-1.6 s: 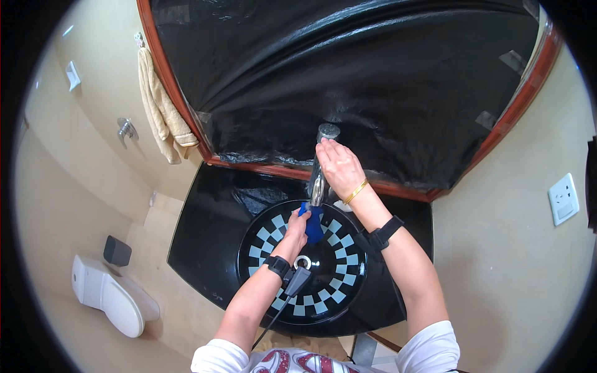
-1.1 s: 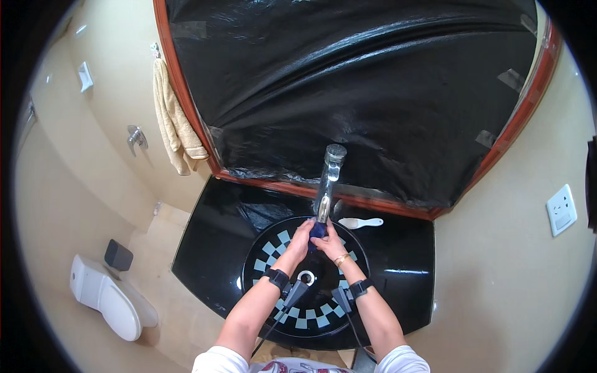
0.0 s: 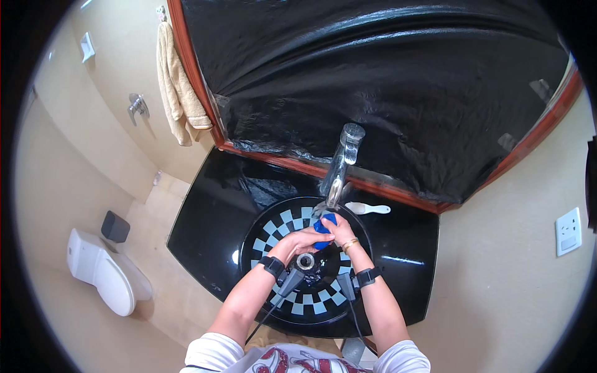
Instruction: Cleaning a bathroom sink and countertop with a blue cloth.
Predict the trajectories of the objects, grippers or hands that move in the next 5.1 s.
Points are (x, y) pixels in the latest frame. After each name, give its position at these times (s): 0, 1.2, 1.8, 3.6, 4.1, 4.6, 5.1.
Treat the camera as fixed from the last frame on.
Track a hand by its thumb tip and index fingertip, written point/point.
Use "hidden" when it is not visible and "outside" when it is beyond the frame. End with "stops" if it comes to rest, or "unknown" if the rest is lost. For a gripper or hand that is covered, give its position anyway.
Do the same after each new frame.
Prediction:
blue cloth: (324, 231) (309, 273) (313, 281) (307, 276) (285, 267) (270, 298) (248, 317)
left hand: (333, 237)/(332, 238) (306, 268)/(314, 276) (313, 285)/(305, 274) (318, 284)/(301, 268) (294, 283)/(281, 270) (257, 292)/(264, 289) (232, 313)/(245, 310)
right hand: (322, 219)/(320, 217) (316, 245)/(311, 255) (306, 253)/(306, 266) (314, 245)/(310, 249) (294, 253)/(299, 254) (284, 297)/(285, 294) (265, 328)/(268, 321)

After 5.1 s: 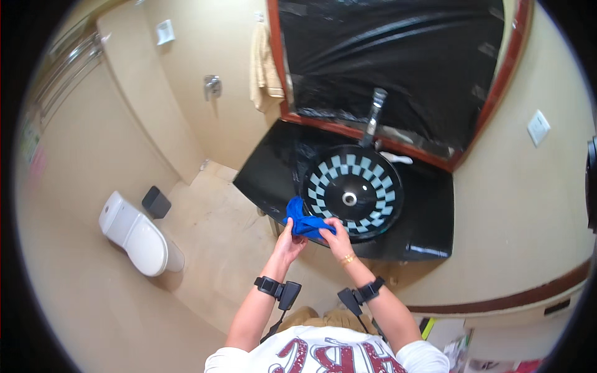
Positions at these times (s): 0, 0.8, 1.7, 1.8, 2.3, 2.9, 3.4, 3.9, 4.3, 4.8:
blue cloth: (306, 222) (324, 228) (325, 252) (325, 256) (336, 243) (360, 277) (373, 280) (403, 243) (408, 238) (422, 192)
left hand: (293, 217)/(303, 221) (311, 214)/(319, 217) (309, 229)/(331, 236) (308, 233)/(328, 239) (313, 244)/(315, 246) (359, 265)/(373, 273) (375, 264)/(385, 269) (388, 260)/(391, 246) (405, 261)/(400, 234) (427, 218)/(413, 190)
right hand: (321, 229)/(324, 224) (334, 221)/(332, 219) (320, 232)/(311, 238) (320, 235)/(311, 242) (331, 239)/(331, 234) (362, 272)/(355, 281) (396, 271)/(385, 275) (401, 252)/(406, 239) (403, 243)/(407, 228) unknown

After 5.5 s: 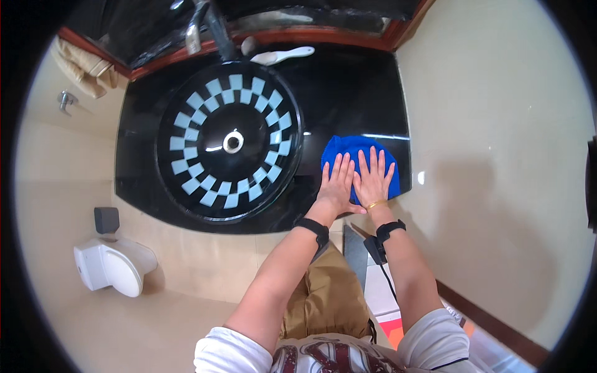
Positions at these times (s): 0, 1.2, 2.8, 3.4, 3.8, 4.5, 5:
blue cloth: (360, 166) (336, 134) (172, 205) (164, 193) (165, 191) (155, 111) (152, 101)
left hand: (363, 213)/(349, 161) (339, 173)/(313, 144) (174, 219)/(165, 200) (167, 204)/(156, 187) (167, 202)/(157, 183) (152, 120)/(151, 105) (147, 113)/(145, 97)
right hand: (355, 173)/(360, 151) (319, 143)/(310, 124) (176, 211)/(169, 193) (167, 196)/(161, 178) (167, 195)/(162, 176) (153, 112)/(154, 97) (148, 105)/(150, 90)

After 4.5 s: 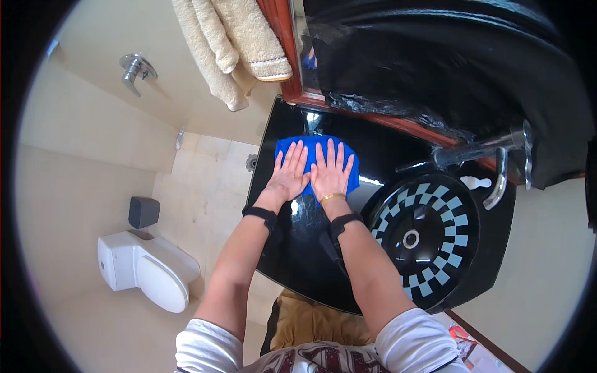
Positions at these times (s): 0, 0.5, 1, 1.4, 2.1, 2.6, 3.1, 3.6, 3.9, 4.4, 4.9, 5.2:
blue cloth: (315, 163) (310, 145) (281, 247) (311, 214) (360, 152) (384, 148) (358, 170) (295, 239) (291, 204) (299, 145) (281, 228) (289, 243)
left hand: (308, 173)/(303, 147) (297, 156)/(294, 130) (271, 261)/(268, 236) (299, 227)/(303, 199) (351, 163)/(352, 138) (373, 171)/(379, 145) (342, 202)/(348, 170) (273, 266)/(274, 240) (272, 222)/(270, 194) (278, 167)/(277, 136) (266, 254)/(261, 226) (273, 271)/(270, 245)
right hand: (314, 164)/(319, 143) (303, 148)/(309, 128) (274, 256)/(278, 237) (307, 218)/(320, 200) (351, 160)/(371, 152) (381, 144)/(403, 141) (351, 171)/(374, 162) (283, 244)/(300, 229) (284, 201)/(301, 185) (289, 143)/(306, 126) (270, 231)/(281, 213) (279, 254)/(287, 237)

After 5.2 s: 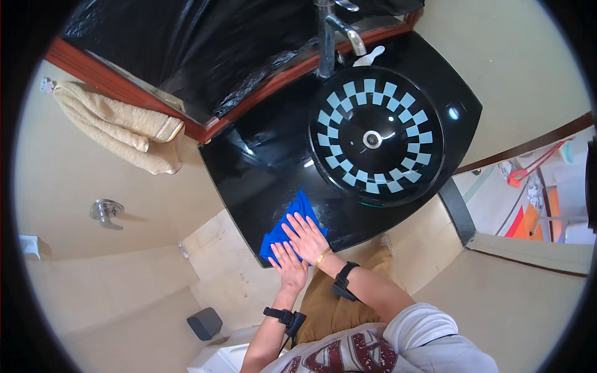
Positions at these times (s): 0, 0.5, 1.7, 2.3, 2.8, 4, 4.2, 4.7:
blue cloth: (293, 228) (376, 225) (426, 172) (324, 179) (315, 171) (392, 98) (416, 131) (346, 172)
left hand: (305, 261)/(283, 243) (390, 247)/(374, 232) (422, 199)/(422, 184) (315, 206)/(311, 198) (312, 203)/(311, 197) (418, 180)/(406, 176) (416, 180)/(404, 171) (371, 182)/(352, 176)
right hand: (291, 242)/(284, 224) (385, 230)/(378, 218) (415, 179)/(412, 163) (311, 180)/(324, 157) (309, 178)/(318, 151) (394, 105)/(377, 94) (417, 146)/(400, 136) (350, 190)/(335, 170)

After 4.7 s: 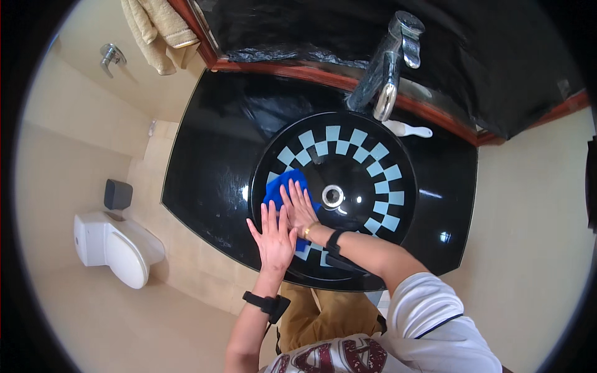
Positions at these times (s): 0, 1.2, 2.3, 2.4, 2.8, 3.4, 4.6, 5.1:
blue cloth: (288, 199) (320, 247) (304, 226) (310, 211) (354, 207) (299, 255) (258, 297) (303, 302)
right hand: (277, 216)/(281, 189) (312, 256)/(316, 230) (303, 236)/(294, 213) (307, 221)/(298, 200) (350, 223)/(344, 204) (304, 258)/(298, 248) (255, 302)/(258, 287) (306, 304)/(305, 290)

